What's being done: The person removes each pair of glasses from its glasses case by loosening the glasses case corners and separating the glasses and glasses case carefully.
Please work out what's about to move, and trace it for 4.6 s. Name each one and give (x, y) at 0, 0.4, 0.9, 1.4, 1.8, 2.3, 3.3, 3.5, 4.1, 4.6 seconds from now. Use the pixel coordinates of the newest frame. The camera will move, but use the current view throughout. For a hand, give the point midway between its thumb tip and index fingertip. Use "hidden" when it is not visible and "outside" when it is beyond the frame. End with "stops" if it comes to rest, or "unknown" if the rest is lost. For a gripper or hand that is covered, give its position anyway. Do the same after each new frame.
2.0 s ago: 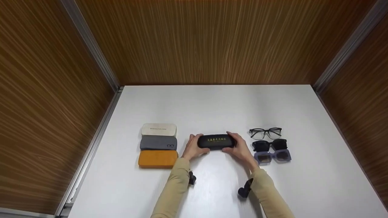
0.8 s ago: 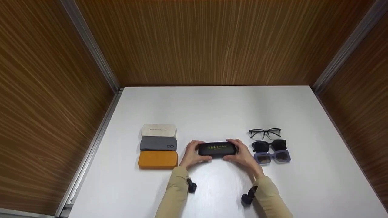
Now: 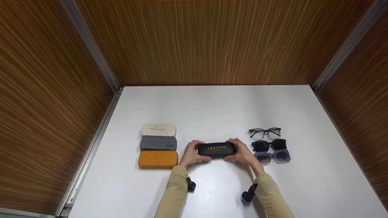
right hand: (227, 149) (228, 150) (228, 151) (228, 151) (228, 151) (229, 148) (230, 147) (230, 146) (237, 146) (224, 149)

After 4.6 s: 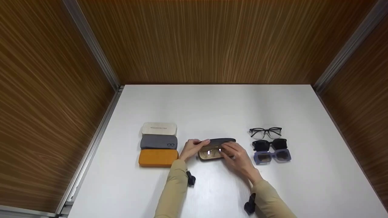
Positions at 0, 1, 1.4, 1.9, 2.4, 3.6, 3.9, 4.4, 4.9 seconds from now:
gold wire-frame glasses: (216, 152) (217, 154) (217, 154) (218, 152) (221, 152) (240, 162) (249, 164) (262, 168) (269, 171)
right hand: (225, 148) (221, 149) (221, 149) (222, 150) (224, 150) (244, 158) (254, 161) (268, 164) (274, 167)

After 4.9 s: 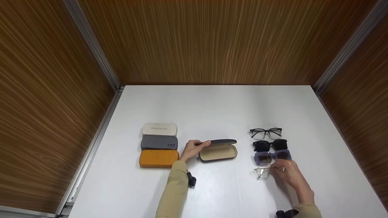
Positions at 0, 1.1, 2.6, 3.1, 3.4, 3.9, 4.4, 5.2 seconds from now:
right hand: (274, 167) (278, 170) (259, 149) (241, 145) (236, 147) (233, 148) stops

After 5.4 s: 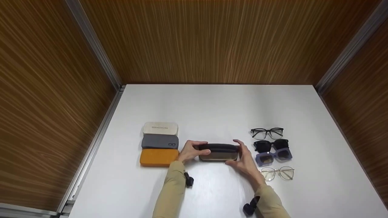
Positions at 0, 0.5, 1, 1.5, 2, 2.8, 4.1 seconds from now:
black glasses case with gold lettering: (218, 152) (219, 153) (219, 153) (219, 153) (218, 149) (215, 155) (160, 175)
left hand: (212, 146) (213, 150) (213, 151) (212, 151) (210, 146) (207, 152) (151, 172)
right hand: (233, 149) (233, 150) (231, 152) (231, 153) (233, 149) (230, 155) (179, 174)

